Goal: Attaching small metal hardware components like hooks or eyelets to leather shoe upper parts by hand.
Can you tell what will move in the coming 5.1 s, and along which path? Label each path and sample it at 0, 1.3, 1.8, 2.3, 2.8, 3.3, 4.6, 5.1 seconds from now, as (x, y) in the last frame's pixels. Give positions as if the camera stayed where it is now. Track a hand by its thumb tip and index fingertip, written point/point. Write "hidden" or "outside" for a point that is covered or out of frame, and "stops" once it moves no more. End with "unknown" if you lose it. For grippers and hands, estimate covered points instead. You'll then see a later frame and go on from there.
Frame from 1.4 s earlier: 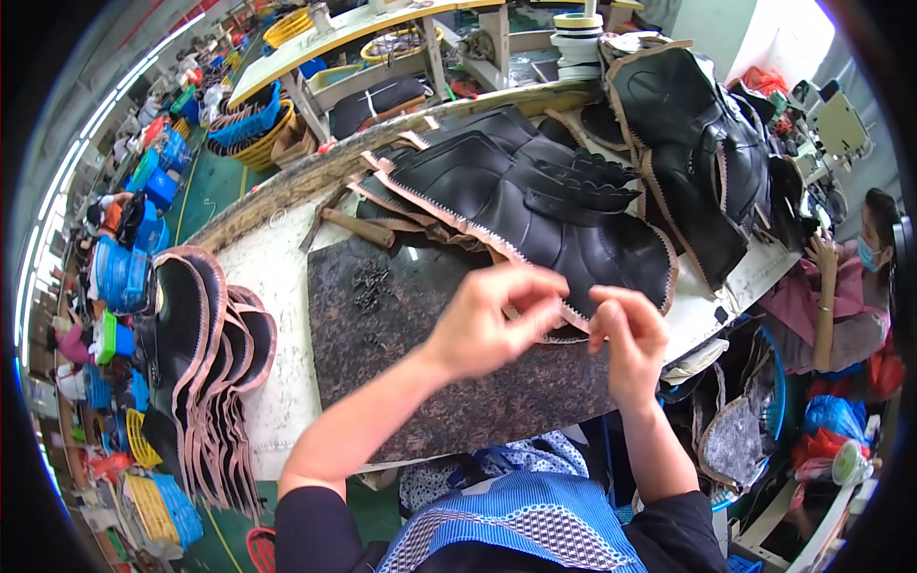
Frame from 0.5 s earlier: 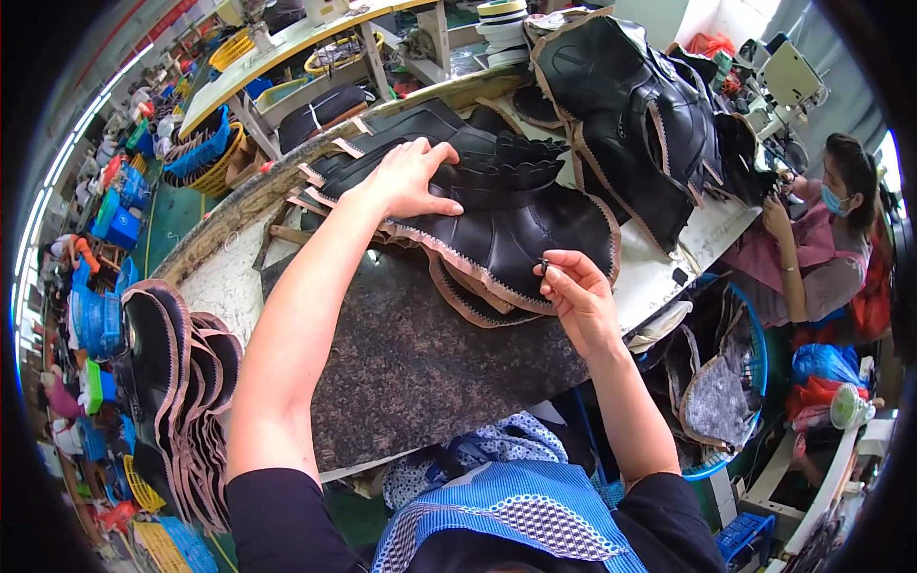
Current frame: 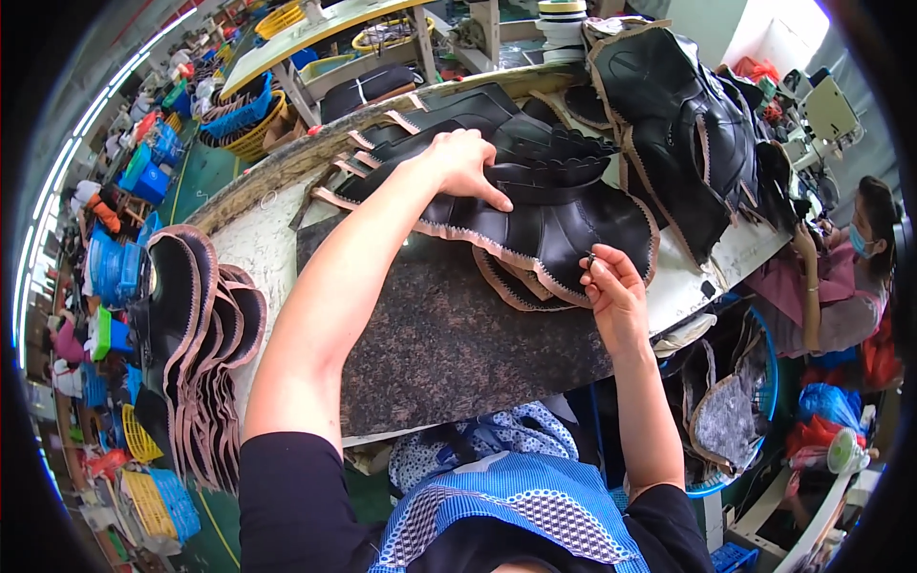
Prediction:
black leather shoe upper with tan trim: (513, 205) (507, 352) (522, 345) (519, 346) (519, 344) (515, 347) (503, 375) (501, 383)
small dark metal ornament: (590, 259) (509, 363) (504, 374) (502, 375) (498, 383) (491, 394) (497, 397) hidden
left hand: (500, 213)/(481, 170) (493, 383)/(487, 368) (489, 394)/(481, 378) (488, 398)/(482, 377) (481, 402)/(479, 386) (478, 408)/(477, 390) (477, 396)/(476, 397) (475, 411)/(482, 396)
right hand: (597, 264)/(595, 247) (512, 369)/(524, 338) (508, 379)/(516, 361) (506, 382)/(508, 376) (509, 388)/(509, 370) (504, 396)/(506, 379) (513, 412)/(512, 394) (517, 389)/(514, 370)

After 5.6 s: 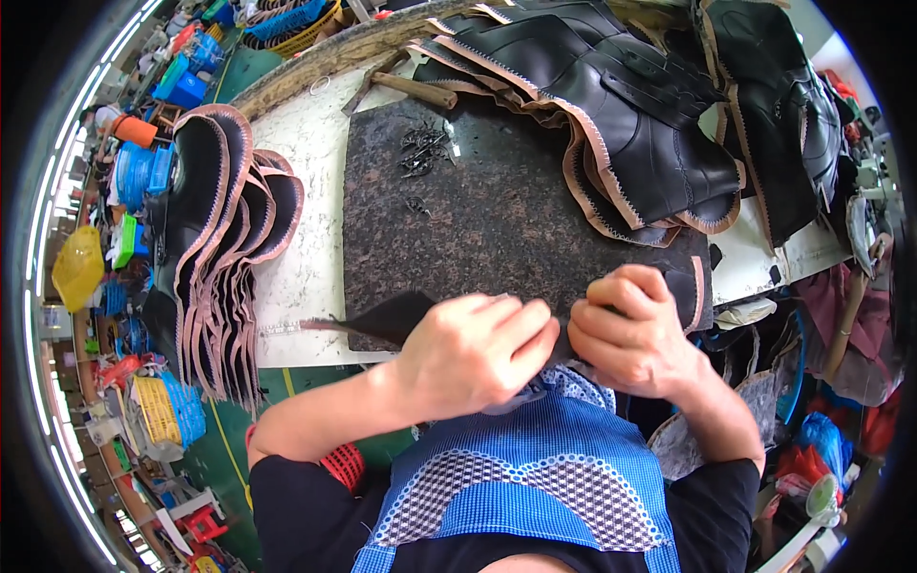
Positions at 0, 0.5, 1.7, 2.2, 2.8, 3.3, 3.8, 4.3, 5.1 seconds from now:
black leather shoe upper with tan trim: (562, 327) (532, 261) (510, 286) (506, 284) (504, 286) (497, 284) (497, 285) (493, 280) (165, 182)
left hand: (530, 343)/(544, 326) (508, 321)/(505, 302) (512, 352)/(527, 317) (508, 348)/(526, 314) (502, 359)/(520, 323) (502, 358)/(521, 322) (501, 358)/(524, 320) (511, 342)/(515, 314) (164, 130)/(183, 116)
right hand: (590, 355)/(581, 331) (578, 323)/(569, 289) (549, 305)/(561, 301) (540, 298)/(560, 296) (541, 302)/(568, 294) (524, 306)/(538, 295) (511, 311)/(545, 292) (516, 274)/(530, 257) (704, 253)/(719, 239)

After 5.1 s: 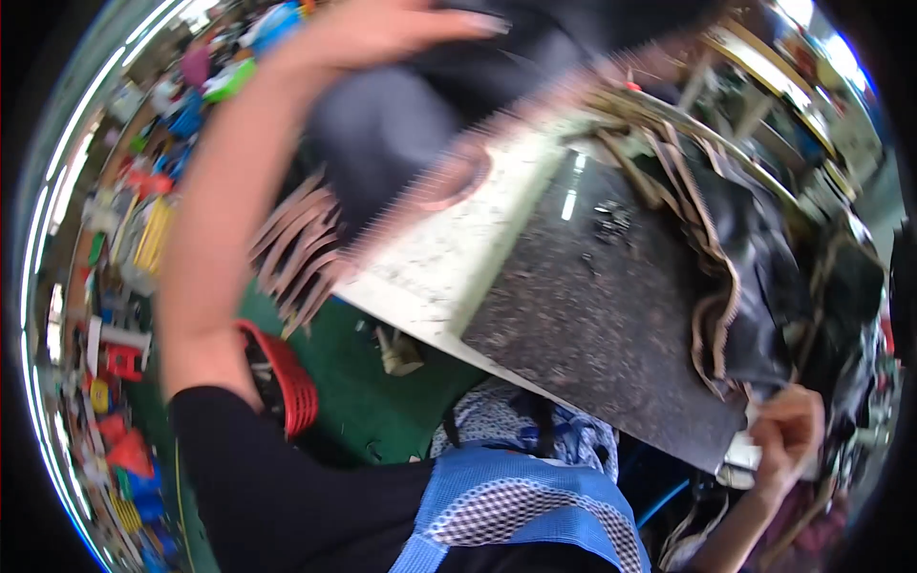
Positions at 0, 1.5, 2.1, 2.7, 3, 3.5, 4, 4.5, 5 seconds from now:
black leather shoe upper with tan trim: (480, 79) (394, 107) stops
black leather shoe upper with tan trim: (748, 258) (748, 258) (748, 258) (748, 258) (748, 258) (748, 258) (760, 294) (704, 383) (705, 389)
small dark metal ornament: hidden (612, 323) (611, 350) (624, 368) (683, 365) (743, 348) (754, 372) (700, 399) (692, 408)
left hand: (491, 33)/(494, 35) (602, 314)/(609, 313) (600, 342)/(603, 349) (612, 353)/(616, 364) (671, 355)/(667, 363) (737, 278)/(768, 235) (734, 291)/(746, 261) (689, 399)/(687, 373) (677, 415)/(679, 384)
right hand: (761, 419)/(776, 414) (635, 333)/(618, 321) (611, 367)/(620, 320) (632, 377)/(641, 350) (695, 368)/(702, 338) (751, 352)/(753, 339) (757, 379)/(762, 363) (700, 410)/(718, 388) (692, 421)/(720, 390)

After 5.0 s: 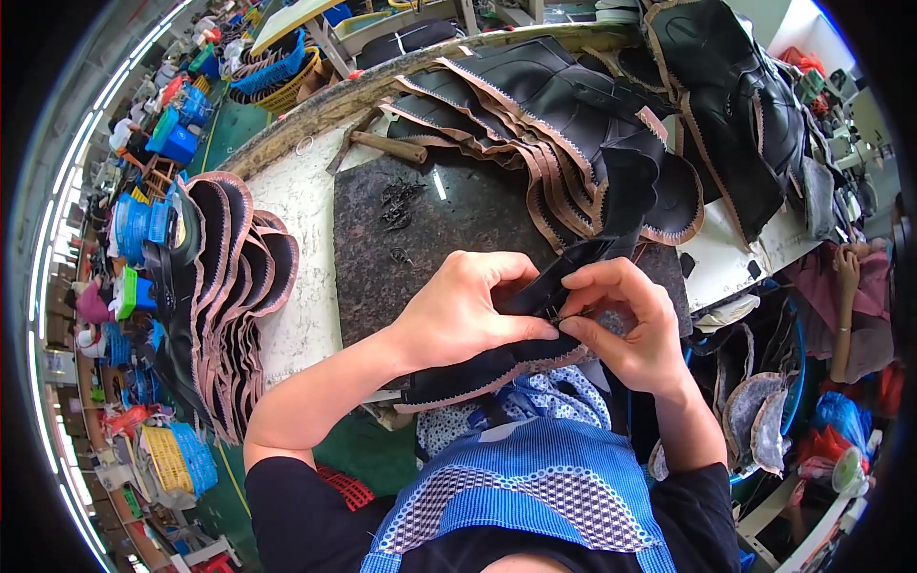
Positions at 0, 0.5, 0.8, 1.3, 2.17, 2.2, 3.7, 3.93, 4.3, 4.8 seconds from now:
black leather shoe upper with tan trim: (552, 291) (550, 295) (553, 287) (565, 289) (559, 288) (559, 287) (530, 312) (544, 306) (540, 312) (526, 312)
left hand: (545, 334)/(529, 302) (551, 340)/(538, 311) (543, 327)/(536, 304) (545, 333)/(533, 315) (533, 333)/(528, 312) (534, 333)/(526, 313) (520, 366)/(511, 348) (524, 368)/(518, 348) (524, 366)/(516, 343) (505, 364)/(497, 354)
right hand: (572, 326)/(571, 278) (564, 323)/(570, 290) (572, 308)/(584, 281) (566, 312)/(571, 302) (555, 315)/(560, 300) (554, 315)/(559, 301) (561, 341)/(548, 327) (563, 345)/(562, 336) (556, 343)/(553, 323) (553, 347)/(544, 323)

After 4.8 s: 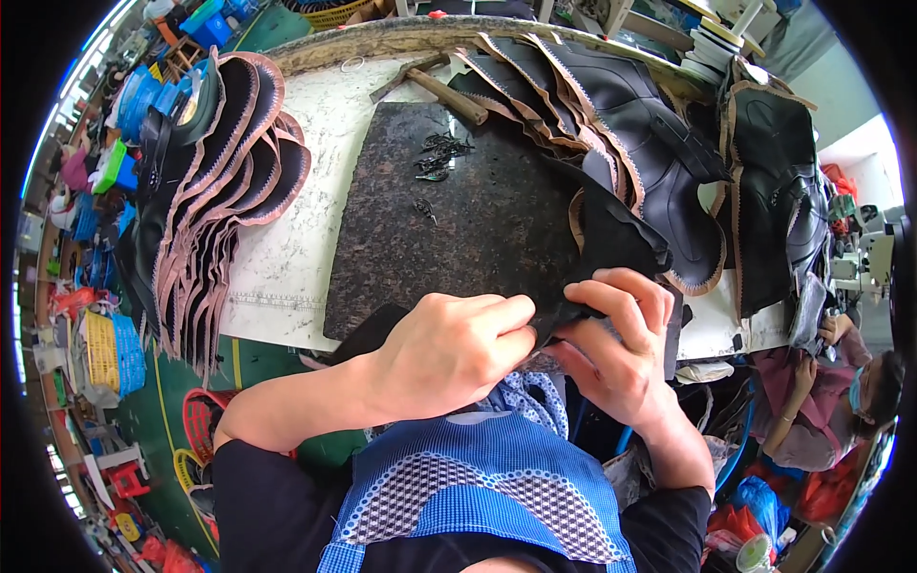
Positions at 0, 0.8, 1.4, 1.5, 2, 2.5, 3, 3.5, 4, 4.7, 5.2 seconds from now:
black leather shoe upper with tan trim: (556, 312) (659, 128) (504, 295) (505, 294) (502, 303) (504, 299) (497, 296) (496, 301) (503, 295) (266, 59) (169, 185)
left hand: (515, 358)/(511, 345) (549, 115)/(600, 108) (484, 352)/(509, 327) (486, 353)/(509, 327) (489, 360)/(510, 333) (490, 355)/(510, 330) (480, 365)/(504, 339) (480, 367)/(504, 343) (495, 359)/(494, 332) (235, 50)/(251, 44) (119, 162)/(110, 148)
right hand: (563, 354)/(569, 329) (722, 174)/(702, 131) (533, 323)/(539, 311) (532, 321)/(541, 310) (529, 314)/(551, 311) (528, 321)/(554, 315) (512, 336)/(522, 315) (508, 319)/(528, 309) (518, 323)/(541, 302) (733, 205)/(730, 212) (438, 216)/(443, 199)

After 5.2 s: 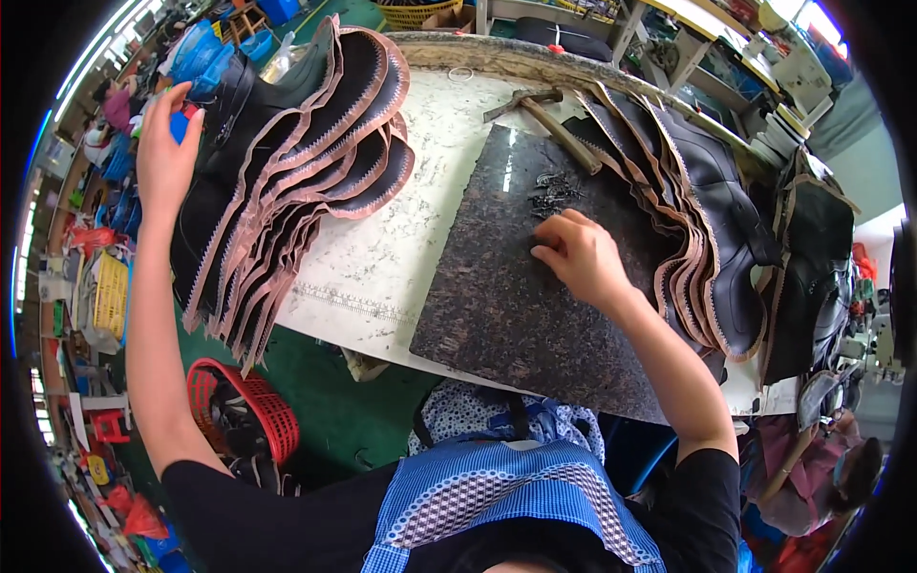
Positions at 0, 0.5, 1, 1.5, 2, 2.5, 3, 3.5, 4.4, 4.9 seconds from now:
small dark metal ornament: (536, 241) (555, 324) (564, 339) (600, 329) (589, 344) (582, 357) (584, 369) (532, 413) (770, 226) (759, 229)
left hand: (195, 107)/(186, 87) (544, 336)/(547, 327) (538, 327)/(539, 331) (570, 317)/(582, 310) (566, 327)/(578, 328) (559, 329)/(571, 343) (590, 361)/(601, 364) (540, 382)/(562, 383) (639, 346)/(646, 303) (692, 232)/(743, 194)
right hand: (538, 252)/(545, 237) (563, 329)/(550, 334) (557, 375)/(566, 337) (583, 356)/(600, 314) (583, 367)/(580, 337) (585, 368)/(581, 354) (592, 377)/(600, 344) (561, 390)/(557, 373) (762, 235)/(756, 246) (758, 233)/(754, 232)

